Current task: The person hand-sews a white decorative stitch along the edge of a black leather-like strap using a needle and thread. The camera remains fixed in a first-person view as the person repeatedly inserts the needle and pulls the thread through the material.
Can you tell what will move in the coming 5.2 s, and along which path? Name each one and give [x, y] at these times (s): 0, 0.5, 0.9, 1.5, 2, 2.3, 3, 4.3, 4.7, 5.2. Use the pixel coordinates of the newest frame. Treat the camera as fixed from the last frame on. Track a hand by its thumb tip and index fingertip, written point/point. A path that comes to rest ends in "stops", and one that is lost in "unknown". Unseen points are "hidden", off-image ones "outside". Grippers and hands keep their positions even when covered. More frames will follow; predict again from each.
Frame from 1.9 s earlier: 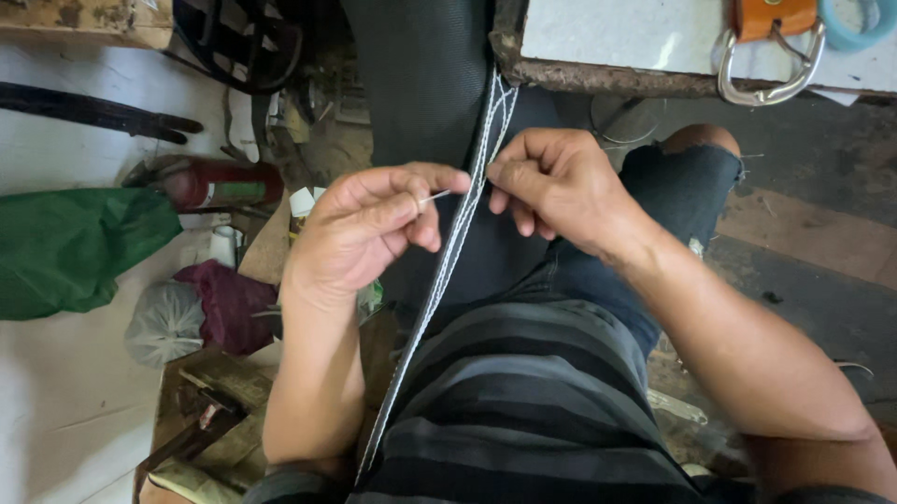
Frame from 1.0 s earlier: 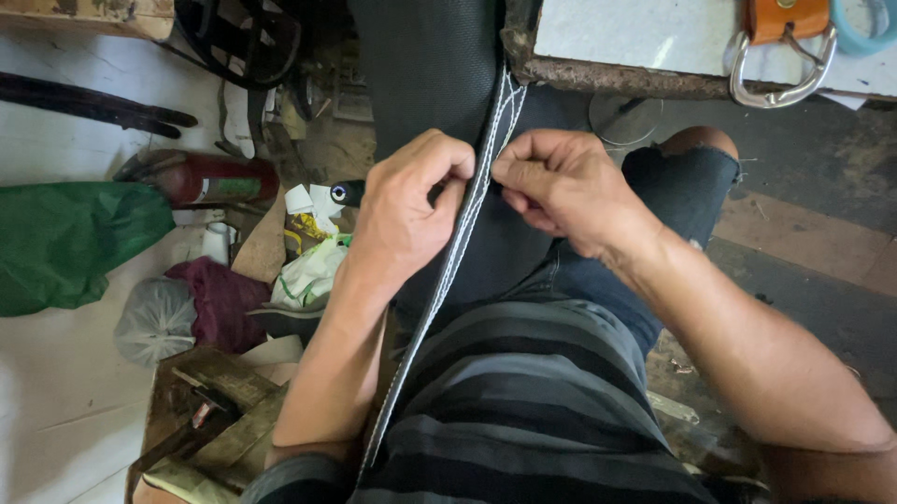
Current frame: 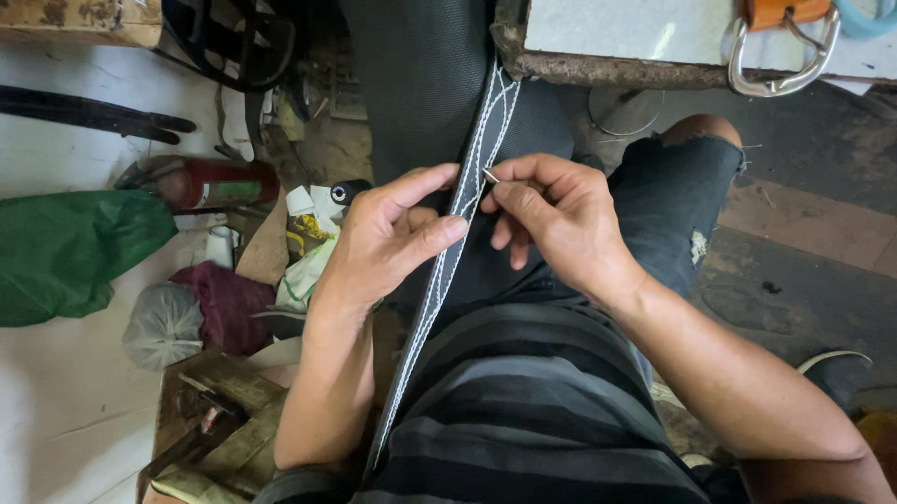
sewing needle with white thread: [491, 176] [478, 168] [443, 193] [463, 192] [480, 190] [491, 189] [482, 182] hidden hidden hidden
awl with brown wooden handle: [522, 197] [521, 184] [521, 173] [521, 187] [521, 198] [522, 205] hidden hidden [524, 183] [518, 211]
left hand: [457, 232]/[454, 177] [459, 229]/[459, 170] [432, 204]/[437, 198] [438, 167]/[450, 181] [442, 187]/[446, 178] [429, 198]/[442, 180] [453, 239]/[454, 176] [455, 179]/[464, 188] [446, 177]/[463, 185] [444, 220]/[447, 179]
right hand: [499, 187]/[488, 178] [492, 179]/[482, 172] [504, 181]/[488, 173] [473, 176]/[473, 185] [480, 180]/[480, 177] [489, 213]/[483, 200] [490, 189]/[478, 183] [484, 176]/[485, 185] [478, 179]/[482, 178] [491, 215]/[481, 203]

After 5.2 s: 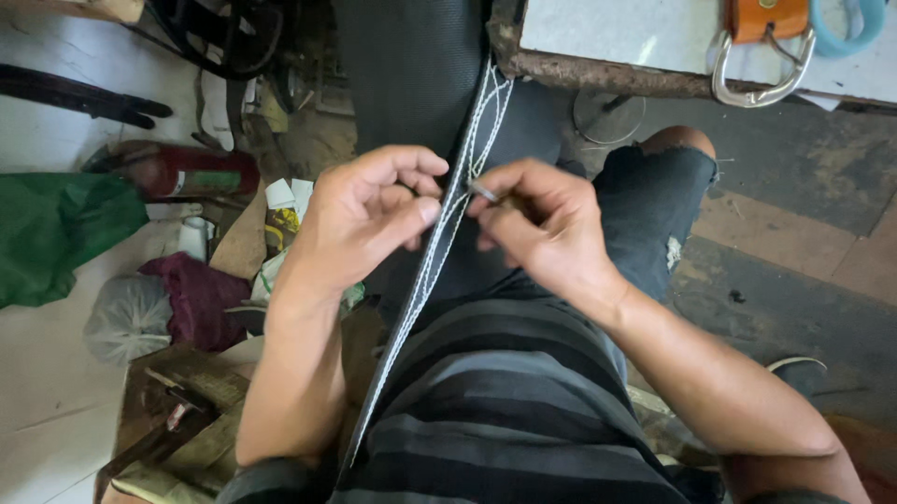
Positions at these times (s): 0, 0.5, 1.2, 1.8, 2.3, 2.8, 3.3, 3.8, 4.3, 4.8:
sewing needle with white thread: hidden [478, 181] hidden hidden hidden [441, 181] [450, 171] [474, 174] [499, 178] [509, 198]
awl with brown wooden handle: [510, 206] [520, 202] hidden hidden hidden hidden hidden [519, 194] [534, 205] [549, 217]
left hand: [437, 211]/[441, 170] [439, 234]/[439, 180] [444, 241]/[448, 179] [437, 240]/[442, 176] [442, 227]/[449, 181] [422, 199]/[430, 191] [430, 178]/[440, 200] [441, 185]/[448, 182] [438, 206]/[454, 180] [440, 240]/[441, 187]
right hand: [483, 209]/[474, 197] [485, 193]/[473, 182] [484, 184]/[477, 192] [461, 177]/[461, 189] [474, 174]/[479, 173] [473, 177]/[473, 189] [470, 173]/[479, 186] [476, 180]/[478, 177] [499, 197]/[496, 175] [515, 220]/[510, 204]

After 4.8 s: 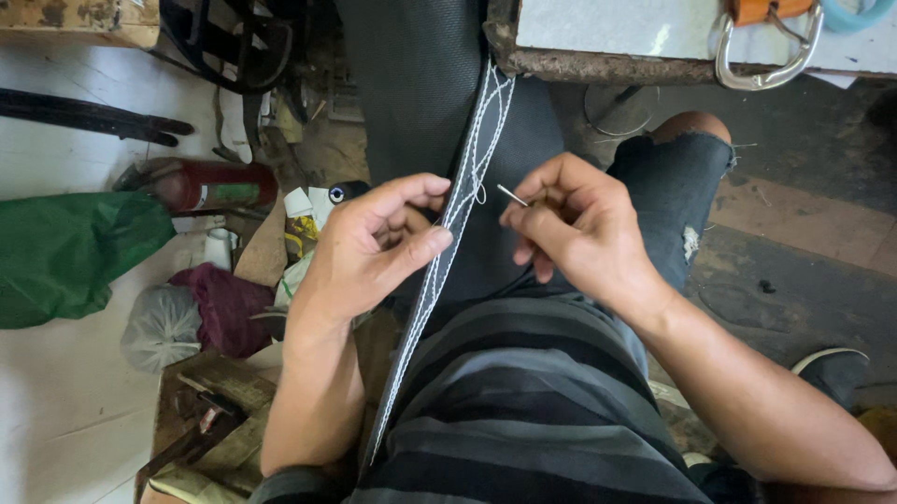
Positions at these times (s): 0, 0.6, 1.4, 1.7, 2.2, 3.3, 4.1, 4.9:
sewing needle with white thread: [512, 195] [492, 191] [481, 184] [482, 183] [482, 184] hidden [475, 179] [435, 203]
awl with brown wooden handle: [552, 211] [532, 200] hidden hidden hidden hidden hidden [502, 190]
left hand: [444, 239]/[443, 187] [441, 247]/[439, 188] [447, 247]/[450, 183] [450, 247]/[453, 183] [454, 249]/[455, 183] [445, 245]/[445, 185] [449, 252]/[451, 185] [429, 215]/[431, 213]
right hand: [518, 216]/[513, 200] [496, 202]/[488, 190] [492, 194]/[482, 186] [490, 192]/[487, 183] [493, 189]/[485, 185] [489, 192]/[469, 191] [491, 184]/[475, 188] [485, 202]/[483, 175]

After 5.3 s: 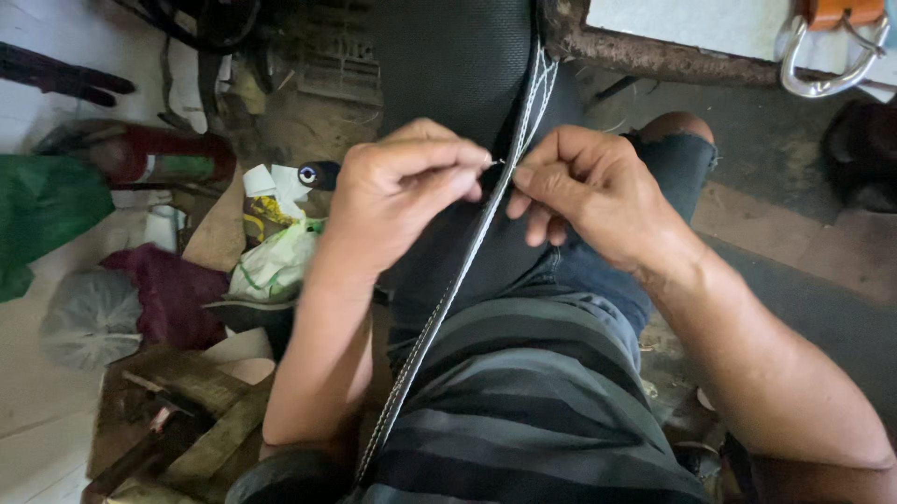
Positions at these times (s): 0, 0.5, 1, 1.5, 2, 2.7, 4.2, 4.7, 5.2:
black strap with white stitching: [469, 255] [451, 262] [442, 264] [448, 262] [452, 260] [451, 262] [434, 272] [434, 269] [446, 266]
sewing needle with white thread: [493, 162] [477, 172] [492, 176] [505, 179] [517, 182] [509, 177] [428, 200] [454, 178] [473, 190]
awl with brown wooden handle: hidden hidden hidden [535, 222] [551, 206] hidden hidden [527, 218] [529, 220]
left hand: [478, 174]/[490, 158] [434, 172]/[452, 198] [462, 170]/[468, 164] [462, 226]/[471, 177] [463, 244]/[475, 185] [458, 249]/[472, 182] [416, 211]/[425, 225] [414, 185]/[429, 202] [451, 188]/[461, 166]
right hand: [516, 174]/[519, 184] [503, 168]/[506, 183] [474, 237]/[472, 223] [510, 228]/[510, 181] [520, 201]/[525, 197] [515, 186]/[518, 185] [489, 169]/[504, 198] [488, 182]/[496, 193] [501, 176]/[502, 173]

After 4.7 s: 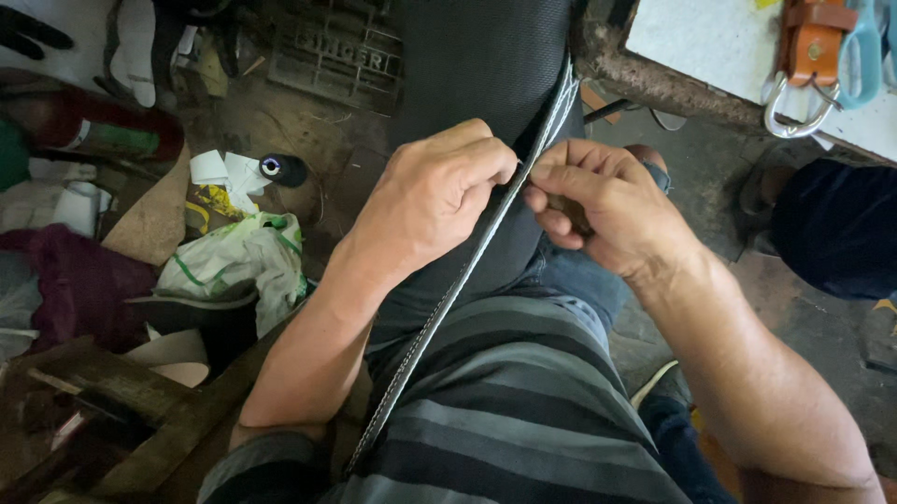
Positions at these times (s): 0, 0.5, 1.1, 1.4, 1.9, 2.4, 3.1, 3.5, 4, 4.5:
sewing needle with white thread: [520, 162] [528, 178] [536, 193] [521, 184] [537, 179] [536, 174] [531, 166] [500, 193] [523, 166] [542, 177]
left hand: [474, 166]/[495, 182] [505, 174]/[525, 152] [487, 234]/[499, 179] [488, 232]/[505, 180] [487, 233]/[499, 178] [501, 233]/[513, 171] [503, 226]/[516, 172] [488, 197]/[502, 202] [490, 165]/[502, 190] [512, 173]/[521, 154]
right hand: [534, 174]/[541, 185] [552, 168]/[551, 166] [543, 209]/[531, 189] [533, 195]/[517, 201] [550, 194]/[535, 178] [553, 184]/[533, 177] [541, 168]/[533, 173] [535, 165]/[541, 189] [534, 173]/[539, 187] [571, 174]/[564, 203]

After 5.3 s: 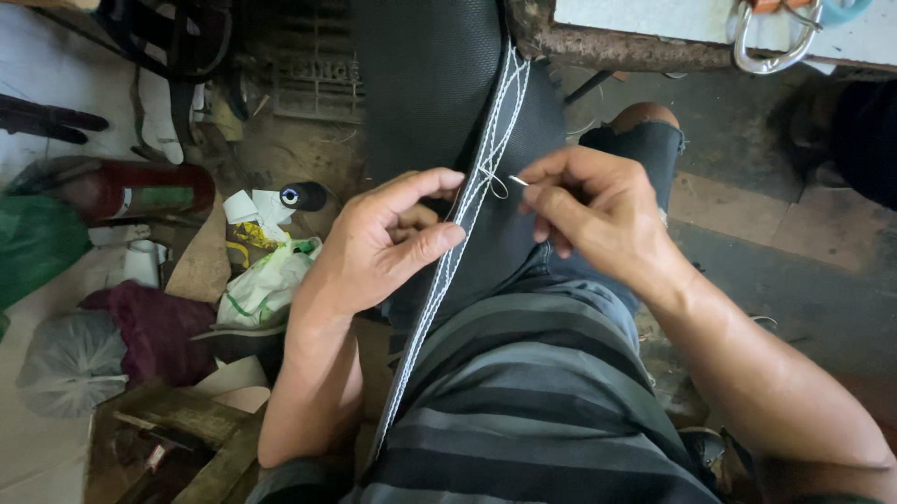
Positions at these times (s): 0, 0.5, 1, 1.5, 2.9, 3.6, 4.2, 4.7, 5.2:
sewing needle with white thread: [519, 182] [501, 160] [488, 176] hidden [427, 186] [464, 174] hidden hidden [491, 181]
awl with brown wooden handle: hidden hidden hidden [512, 186] hidden hidden hidden [532, 208] [537, 200]
left hand: [459, 231]/[464, 184] [453, 239]/[459, 183] [453, 242]/[460, 184] [453, 246]/[462, 186] [420, 200]/[434, 190] [431, 187]/[450, 207] [447, 174]/[470, 193] [454, 210]/[458, 186] [457, 240]/[454, 183]
right hand: [530, 189]/[520, 189] [509, 169]/[515, 175] [503, 189]/[502, 192] [506, 187]/[495, 187] [485, 174]/[486, 188] [482, 176]/[485, 189] [485, 182]/[483, 175] [504, 204]/[493, 202] [505, 195]/[491, 185]

